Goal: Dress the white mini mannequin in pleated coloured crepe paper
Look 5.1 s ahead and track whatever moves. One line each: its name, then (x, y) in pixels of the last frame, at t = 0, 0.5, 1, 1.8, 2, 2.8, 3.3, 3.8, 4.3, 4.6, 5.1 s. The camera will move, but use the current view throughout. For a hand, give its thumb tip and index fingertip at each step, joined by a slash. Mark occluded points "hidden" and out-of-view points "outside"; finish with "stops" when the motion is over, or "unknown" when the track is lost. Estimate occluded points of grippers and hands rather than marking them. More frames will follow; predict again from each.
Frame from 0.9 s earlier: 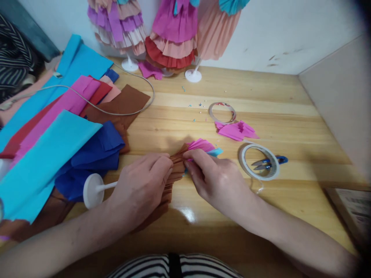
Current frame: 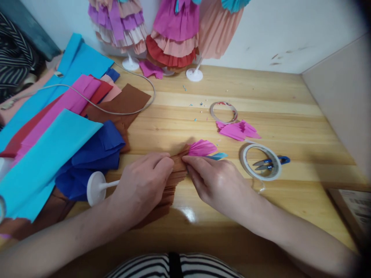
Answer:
brown pleated crepe paper: (176, 173) (175, 171) (171, 175) (172, 174) (172, 174) (175, 172) (176, 168) stops
left hand: (165, 168)/(169, 173) (162, 168)/(170, 157) (158, 169)/(156, 175) (164, 170)/(162, 172) (163, 167)/(163, 173) (172, 164)/(173, 168) (168, 161)/(167, 169) stops
right hand: (191, 165)/(183, 166) (197, 170)/(189, 169) (186, 174)/(185, 178) (190, 165)/(188, 171) (191, 163)/(189, 168) (190, 163)/(188, 169) (197, 170)/(193, 174) (194, 182)/(187, 190) (194, 178)/(185, 182) (194, 176)/(191, 181) (195, 174)/(190, 176)

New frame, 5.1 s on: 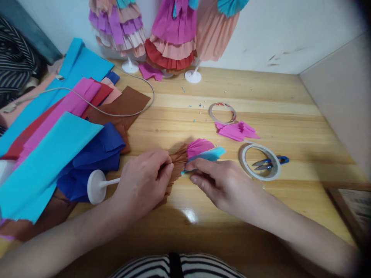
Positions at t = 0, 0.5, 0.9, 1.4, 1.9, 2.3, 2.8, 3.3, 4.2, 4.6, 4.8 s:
left hand: (168, 164)/(169, 169) (170, 164)/(169, 171) (170, 165)/(171, 167) (170, 164)/(172, 162) (169, 166)/(174, 157) (169, 166)/(174, 156) (168, 164)/(172, 152) (167, 161)/(170, 148) (168, 156)/(171, 154) (168, 160)/(168, 165) (174, 169)/(171, 171)
right hand: (195, 174)/(189, 177) (189, 164)/(186, 167) (190, 164)/(187, 169) (189, 162)/(182, 154) (187, 160)/(186, 164) (192, 167)/(185, 168) (194, 166)/(185, 170) (191, 167)/(183, 161) (188, 164)/(185, 169) (188, 165)/(187, 172) (188, 165)/(188, 173)

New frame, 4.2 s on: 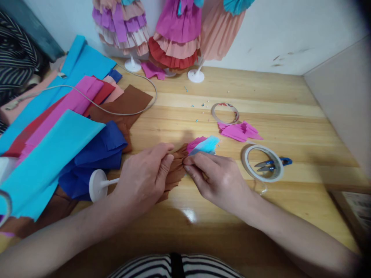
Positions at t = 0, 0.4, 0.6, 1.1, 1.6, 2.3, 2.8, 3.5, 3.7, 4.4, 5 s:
white mini mannequin with turquoise and pink pleats: (190, 154) (190, 155) (190, 154) (190, 154) (190, 154) (190, 155) (190, 153) (189, 157) (189, 156) (190, 160) (194, 163)
brown pleated crepe paper: (176, 169) (177, 169) (178, 165) (178, 168) (178, 168) (178, 168) (178, 165) (178, 165) (179, 165) (179, 164) (184, 165)
left hand: (171, 155)/(173, 154) (170, 159)/(170, 164) (176, 169)/(173, 171) (172, 165)/(171, 171) (172, 165)/(172, 171) (172, 165)/(170, 173) (175, 169)/(171, 173) (171, 165)/(171, 173) (171, 165)/(171, 172) (169, 165)/(173, 163) (175, 172)/(183, 162)
right hand: (191, 164)/(188, 169) (190, 164)/(190, 172) (190, 165)/(190, 173) (189, 164)/(185, 166) (187, 168)/(184, 168) (188, 168)/(187, 173) (187, 163)/(183, 165) (191, 169)/(183, 169) (192, 166)/(184, 162) (203, 170)/(203, 177) (187, 189)/(185, 190)

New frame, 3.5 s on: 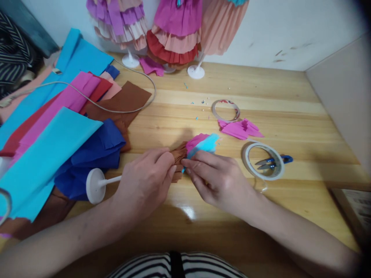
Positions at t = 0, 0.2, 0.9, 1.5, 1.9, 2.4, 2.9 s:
white mini mannequin with turquoise and pink pleats: (188, 155) (188, 154) (190, 159) (194, 162) (184, 147) (189, 146) (201, 137)
brown pleated crepe paper: (178, 164) (178, 164) (178, 162) (184, 164) (190, 154) (202, 155) (216, 146)
left hand: (170, 164)/(170, 172) (170, 164)/(171, 171) (168, 164)/(172, 162) (175, 172)/(183, 161) (188, 190)/(198, 174) (164, 150)/(166, 141) (227, 109)/(215, 130)
right hand: (191, 168)/(183, 168) (192, 165)/(184, 161) (203, 169)/(203, 176) (186, 188)/(185, 189) (199, 168)/(201, 180) (209, 156)/(202, 159) (225, 148)/(205, 140)

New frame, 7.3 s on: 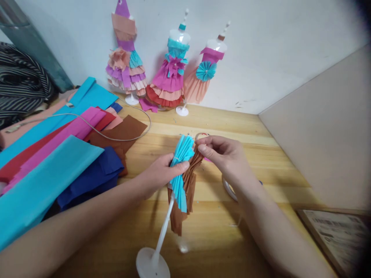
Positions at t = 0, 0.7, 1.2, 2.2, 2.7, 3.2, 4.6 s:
white mini mannequin with turquoise and pink pleats: (180, 168) (174, 165) (170, 163) hidden hidden (171, 165) hidden
brown pleated crepe paper: (189, 179) (187, 182) (188, 177) (187, 183) (186, 185) (185, 186) (196, 185)
right hand: (195, 145)/(196, 148) (203, 166)/(200, 169) (202, 175)/(197, 169) (190, 165)/(194, 167) (188, 166)/(188, 167) (186, 167)/(183, 168) (248, 178)/(215, 172)

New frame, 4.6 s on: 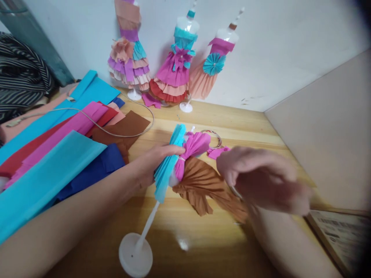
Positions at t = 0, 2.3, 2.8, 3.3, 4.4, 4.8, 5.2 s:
white mini mannequin with turquoise and pink pleats: hidden (175, 168) (174, 166) (173, 163) (184, 157) (192, 162) (188, 147)
brown pleated crepe paper: (204, 184) (195, 184) (196, 185) (196, 182) (197, 216) stops
right hand: (265, 178)/(225, 171) (185, 167)/(188, 172) (187, 166)/(189, 169) (188, 163)/(190, 166) (196, 160)/(204, 167) (207, 146)/(208, 137) (201, 161)/(191, 149)

